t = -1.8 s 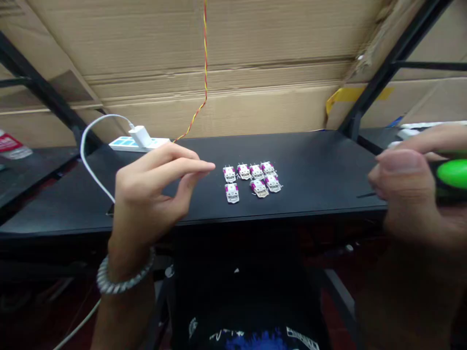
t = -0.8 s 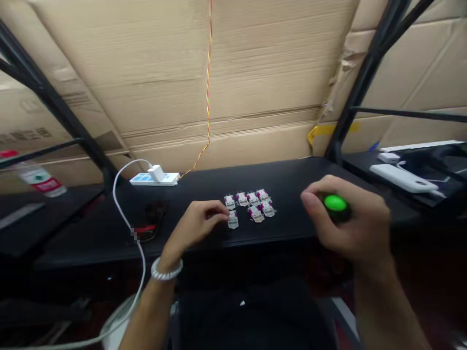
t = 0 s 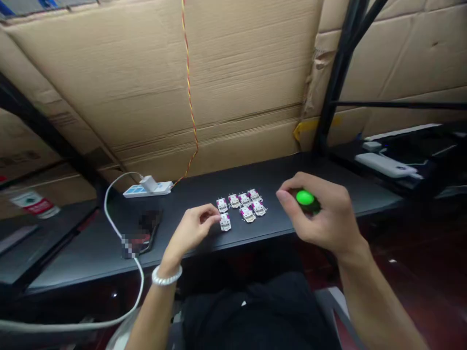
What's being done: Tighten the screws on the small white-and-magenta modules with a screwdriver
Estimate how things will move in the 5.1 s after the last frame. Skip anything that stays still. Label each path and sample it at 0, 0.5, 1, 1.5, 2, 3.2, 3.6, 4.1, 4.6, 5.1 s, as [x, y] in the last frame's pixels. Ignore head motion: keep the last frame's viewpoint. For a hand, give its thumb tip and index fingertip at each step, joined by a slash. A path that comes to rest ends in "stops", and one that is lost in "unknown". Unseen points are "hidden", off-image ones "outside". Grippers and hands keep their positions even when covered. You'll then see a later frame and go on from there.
green and black screwdriver: [305, 201] [306, 200] [312, 199] [314, 199] [314, 199] [231, 192] [226, 194] [211, 198] [207, 201] [205, 202]
left hand: [220, 216]/[219, 223] [221, 221]/[220, 227] [227, 221]/[226, 227] [225, 222]/[225, 229] [225, 224]/[225, 231] [221, 230]/[224, 233] stops
right hand: [281, 193]/[285, 202] [283, 193]/[286, 202] [289, 191]/[292, 201] [289, 191]/[293, 202] [289, 191]/[292, 201] [223, 190]/[231, 175] [218, 194]/[225, 177] [211, 197]/[202, 177] [209, 194]/[195, 178] [201, 200]/[191, 182]

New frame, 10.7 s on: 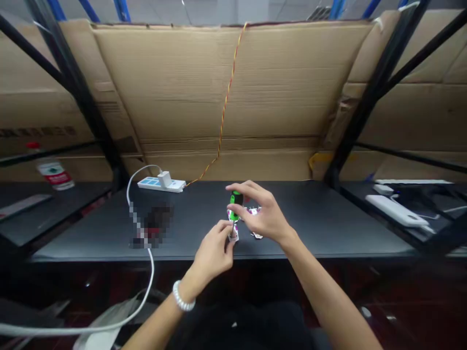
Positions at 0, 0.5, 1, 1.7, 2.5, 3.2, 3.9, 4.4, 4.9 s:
green and black screwdriver: [235, 208] [235, 207] [236, 211] [236, 207] [242, 210] [276, 198] [311, 210] stops
left hand: [230, 241]/[236, 240] [229, 242]/[236, 240] [231, 240]/[236, 240] [230, 237]/[236, 238] [229, 238]/[237, 237] [233, 234]/[238, 235] [249, 234]/[255, 241] stops
right hand: [229, 206]/[224, 190] [229, 206]/[226, 187] [236, 209]/[223, 186] [230, 208]/[225, 183] [224, 205]/[231, 196] [274, 193]/[275, 174] [311, 203]/[314, 185] stops

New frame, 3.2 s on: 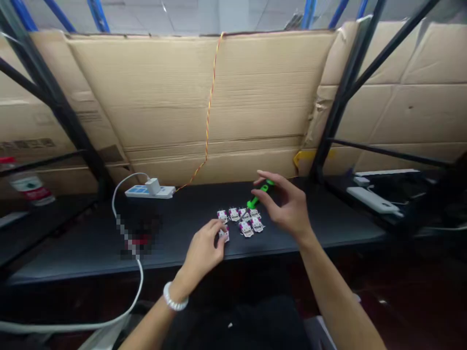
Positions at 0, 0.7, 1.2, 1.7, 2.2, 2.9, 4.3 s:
green and black screwdriver: [258, 197] [290, 206] [292, 205] [292, 205] [291, 206] [290, 206] [261, 213]
left hand: [223, 235]/[228, 235] [239, 234]/[245, 240] [239, 237]/[245, 238] [237, 237]/[243, 238] [236, 235]/[242, 245] [225, 223]/[228, 227] [228, 234]/[229, 241]
right hand: [255, 192]/[255, 175] [289, 199]/[291, 182] [291, 199]/[293, 182] [290, 199]/[292, 184] [289, 200]/[290, 185] [288, 202]/[288, 186] [258, 212]/[264, 190]

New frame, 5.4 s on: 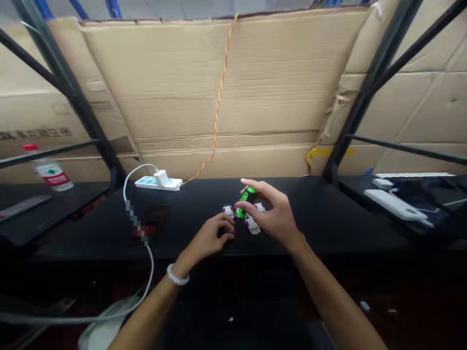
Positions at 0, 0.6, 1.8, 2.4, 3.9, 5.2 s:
green and black screwdriver: [244, 204] [235, 202] [233, 205] [231, 202] [235, 202] [237, 202]
right hand: [237, 203]/[239, 183] [229, 198]/[225, 179] [234, 197]/[221, 182] [230, 198]/[221, 178] [232, 199]/[225, 178] [240, 196]/[228, 176]

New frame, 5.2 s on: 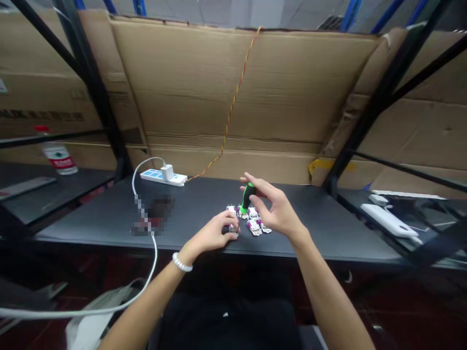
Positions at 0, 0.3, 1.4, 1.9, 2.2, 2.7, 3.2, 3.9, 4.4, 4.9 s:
green and black screwdriver: [247, 201] [245, 202] [247, 202] [246, 204] [246, 203] [248, 204] [288, 213] [306, 211] [313, 211] [318, 210]
white-and-magenta module: [233, 228] [233, 228] [233, 228] [233, 228] [233, 228] [233, 228] [205, 217] [207, 213] stops
white-and-magenta module: [255, 227] [255, 227] [255, 227] [255, 227] [255, 227] [255, 227] [255, 227] [256, 228] [237, 232] hidden
left hand: [238, 236]/[239, 236] [237, 236]/[239, 236] [237, 236]/[238, 236] [237, 236]/[238, 236] [237, 236]/[239, 235] [237, 236]/[238, 235] [208, 223]/[209, 222] [257, 250]/[262, 231] [240, 234]/[245, 233] [252, 227]/[261, 235]
right hand: [250, 196]/[240, 176] [249, 199]/[240, 175] [250, 196]/[241, 180] [242, 199]/[237, 186] [245, 199]/[237, 182] [240, 198]/[242, 186] [290, 205]/[293, 191] [312, 202]/[318, 189] [319, 201]/[325, 188] [325, 201]/[331, 188]

